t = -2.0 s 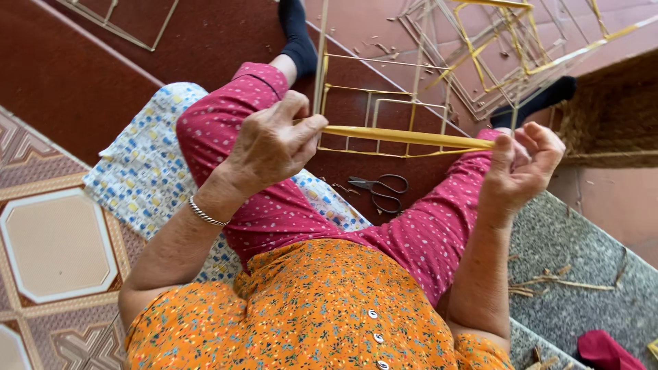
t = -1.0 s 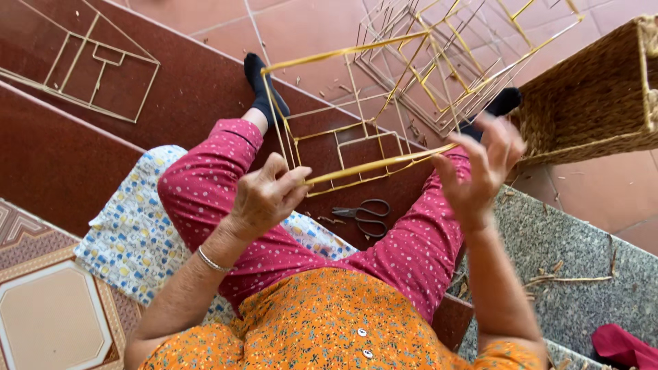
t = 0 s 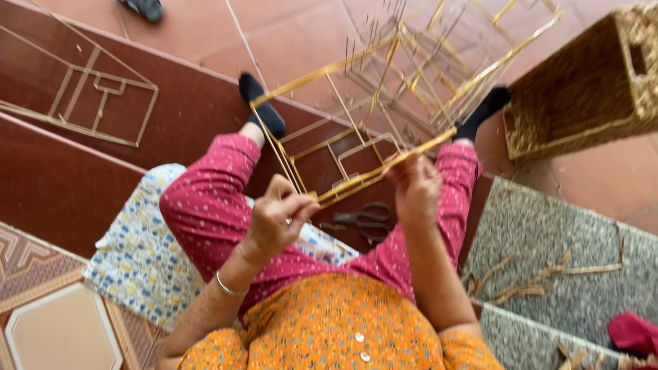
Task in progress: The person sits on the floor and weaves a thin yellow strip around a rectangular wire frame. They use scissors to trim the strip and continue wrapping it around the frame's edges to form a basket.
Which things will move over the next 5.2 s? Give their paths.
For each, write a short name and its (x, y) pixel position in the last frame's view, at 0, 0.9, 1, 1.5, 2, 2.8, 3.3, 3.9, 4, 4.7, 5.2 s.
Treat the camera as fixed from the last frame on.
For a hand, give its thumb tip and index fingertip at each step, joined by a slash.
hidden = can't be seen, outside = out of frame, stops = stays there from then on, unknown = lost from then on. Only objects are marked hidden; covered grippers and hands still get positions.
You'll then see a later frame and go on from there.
rectangular wire basket frame with yellow-taped edges: (350, 128) (347, 123) (347, 115) (349, 119) (367, 118) (380, 120) (376, 119) (374, 119) (375, 120) (399, 123) (349, 131)
roll of yellow tape: (306, 198) (311, 196) (311, 194) (305, 193) hidden hidden hidden (289, 199) (283, 201) (330, 192) (375, 177)
left hand: (318, 205)/(311, 199) (321, 201)/(313, 198) (319, 200)/(313, 198) (319, 197)/(313, 190) (338, 191)/(330, 191) (342, 194)/(326, 196) (328, 184)/(319, 179) (298, 208)/(294, 187) (279, 208)/(282, 189) (314, 185)/(320, 198) (362, 183)/(362, 179)
right hand: (416, 153)/(403, 153) (381, 171)/(375, 155) (355, 182)/(347, 167) (349, 179)/(346, 178) (381, 165)/(364, 175) (443, 145)/(407, 150) (404, 164)/(394, 178) (326, 185)/(328, 184) (326, 185)/(328, 184) (367, 153)/(376, 160) (460, 161)/(462, 172)

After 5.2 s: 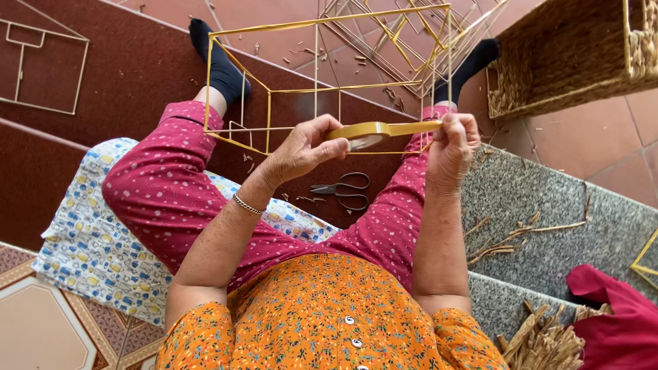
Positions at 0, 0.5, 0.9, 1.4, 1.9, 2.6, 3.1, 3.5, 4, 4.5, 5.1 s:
rectangular wire basket frame with yellow-taped edges: (329, 82) (331, 83) (336, 81) (352, 84) (347, 83) (346, 86) (347, 84) (354, 81) (356, 85) (350, 86) (348, 92)
roll of yellow tape: (359, 135) (359, 139) (277, 147) (226, 149) (219, 146) (198, 155) (198, 155) (218, 167) (232, 176) (230, 181) (227, 182)
left hand: (345, 143)/(345, 138) (356, 135)/(355, 140) (263, 135)/(263, 146) (233, 140)/(222, 141) (237, 141)/(215, 139) (256, 144)/(248, 142) (251, 144)/(245, 144) (274, 154)/(266, 154) (286, 164)/(279, 163) (283, 168)/(281, 166) (285, 172)/(278, 171)
right hand: (452, 115)/(453, 126) (431, 123)/(432, 127) (445, 124)/(447, 129) (454, 122)/(456, 129) (456, 121)/(458, 127) (380, 134)/(382, 128) (438, 127)/(441, 132) (454, 101)/(455, 96) (364, 128)/(366, 131) (334, 149)/(330, 144) (310, 166)/(311, 159)

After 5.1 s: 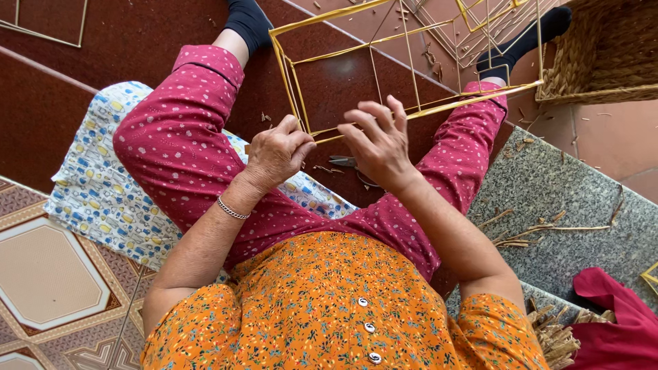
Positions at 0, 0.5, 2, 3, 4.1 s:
rectangular wire basket frame with yellow-taped edges: (401, 64) (413, 62) (405, 44) (408, 55) (385, 36)
roll of yellow tape: (253, 149) hidden hidden (333, 156) (285, 37)
black metal scissors: (355, 165) (369, 163) (327, 164) (367, 160) (379, 157)
left hand: (316, 145)/(308, 143) (307, 134)/(296, 127) (295, 134)/(291, 131) (339, 152)/(338, 149) (285, 27)/(281, 29)
right hand: (344, 143)/(347, 136) (370, 172)/(370, 162) (317, 166)/(316, 147) (367, 171)/(362, 152) (429, 139)/(434, 134)

